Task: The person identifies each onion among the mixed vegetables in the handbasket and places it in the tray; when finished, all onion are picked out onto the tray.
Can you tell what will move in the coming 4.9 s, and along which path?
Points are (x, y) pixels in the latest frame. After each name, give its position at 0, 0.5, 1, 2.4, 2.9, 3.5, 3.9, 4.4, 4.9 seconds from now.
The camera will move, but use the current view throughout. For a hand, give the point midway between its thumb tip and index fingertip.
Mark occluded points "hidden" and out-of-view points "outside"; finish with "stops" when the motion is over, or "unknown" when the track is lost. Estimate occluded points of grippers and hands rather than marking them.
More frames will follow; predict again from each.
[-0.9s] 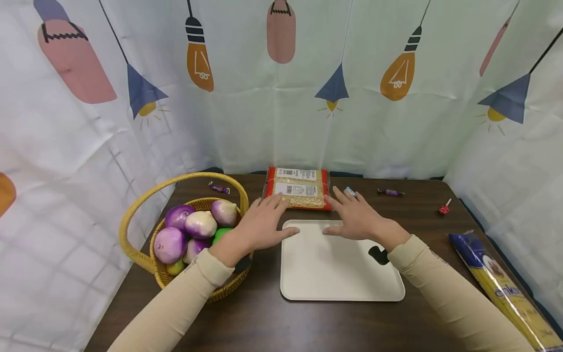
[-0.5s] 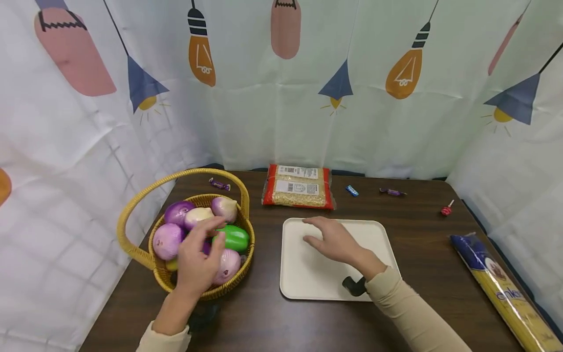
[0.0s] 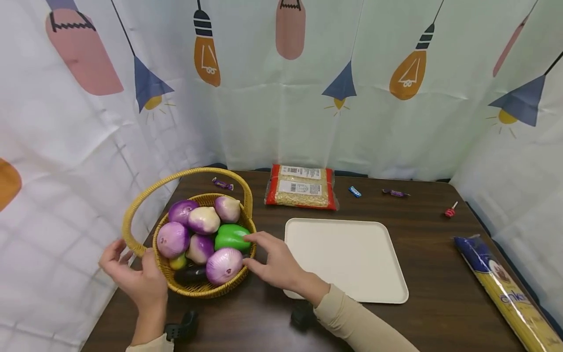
purple and white onion: (224, 266) (221, 267) (238, 249) (309, 228) stops
left hand: (124, 248) (142, 243) (143, 247) (144, 245) (143, 246) (143, 246) (138, 244) stops
right hand: (233, 253) (207, 267) (223, 249) (298, 229) (297, 227) (247, 237) (187, 239) (159, 239) (157, 248)

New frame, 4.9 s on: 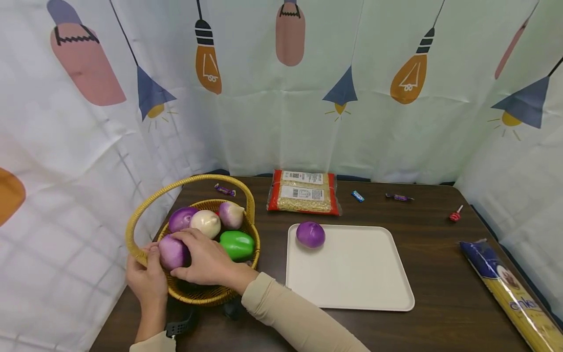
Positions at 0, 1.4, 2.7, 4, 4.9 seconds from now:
purple and white onion: (173, 252) (300, 228) (348, 235) stops
purple and white onion: (205, 224) (205, 224) (205, 224) (205, 224) (191, 231)
right hand: (159, 256) (288, 230) (344, 234) (208, 240) (182, 235)

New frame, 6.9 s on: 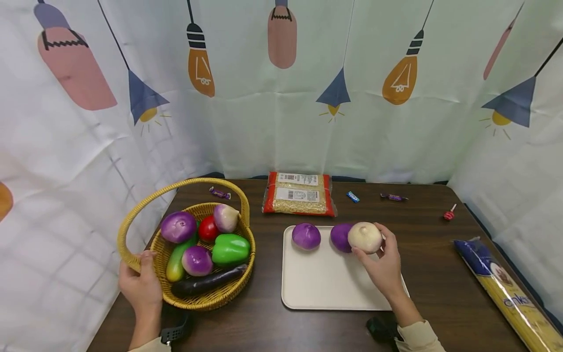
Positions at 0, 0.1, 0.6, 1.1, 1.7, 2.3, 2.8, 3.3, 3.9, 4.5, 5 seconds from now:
purple and white onion: (364, 238) (375, 236) (383, 240) (381, 241) stops
purple and white onion: (226, 218) (226, 218) (226, 218) (226, 218) (226, 218) (226, 218) (224, 218) (217, 219) (215, 221) (253, 249) (305, 259)
right hand: (359, 239) (369, 238) (382, 239) (379, 241) (386, 238) (273, 238) (209, 220) (201, 218) (200, 219) (238, 252) (298, 256)

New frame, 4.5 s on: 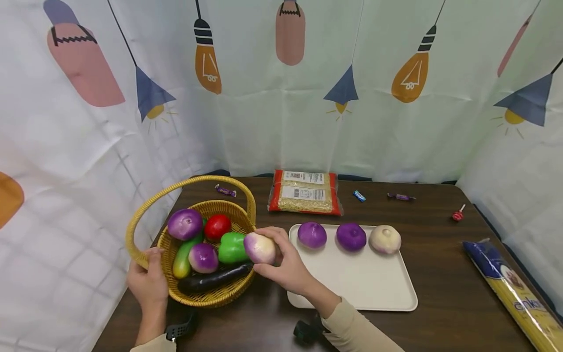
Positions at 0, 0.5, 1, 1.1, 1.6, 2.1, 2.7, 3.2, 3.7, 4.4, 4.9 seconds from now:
purple and white onion: (259, 248) (312, 259) (324, 267) (324, 269) (315, 272) stops
right hand: (244, 251) (304, 255) (314, 268) (314, 271) (308, 274) (309, 273) (242, 271) (182, 262) (182, 258) (179, 265) (183, 268)

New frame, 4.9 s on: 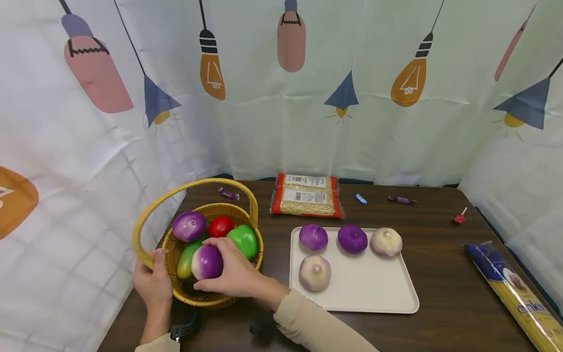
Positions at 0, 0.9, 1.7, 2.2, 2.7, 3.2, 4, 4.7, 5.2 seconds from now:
purple and white onion: (207, 263) (314, 245) (362, 266) (360, 271) stops
purple and white onion: (189, 226) (189, 226) (189, 226) (189, 226) (189, 226) (189, 226) (189, 226) (189, 226) (182, 238)
right hand: (187, 267) (303, 245) (353, 267) (352, 275) (352, 273) (339, 257) (194, 231) (181, 222) (171, 241)

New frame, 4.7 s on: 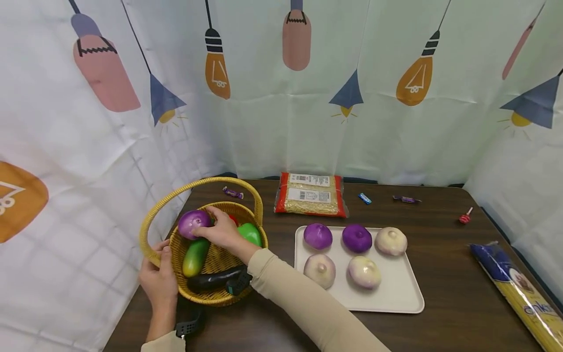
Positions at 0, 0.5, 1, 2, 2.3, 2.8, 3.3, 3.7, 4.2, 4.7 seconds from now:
purple and white onion: (194, 224) (188, 236) (189, 244) (279, 242) (312, 238) (369, 241) (412, 256) (406, 272) (400, 277) (403, 283)
right hand: (187, 220) (177, 239) (171, 248) (261, 243) (298, 238) (360, 243) (406, 257) (402, 273) (394, 277) (414, 258)

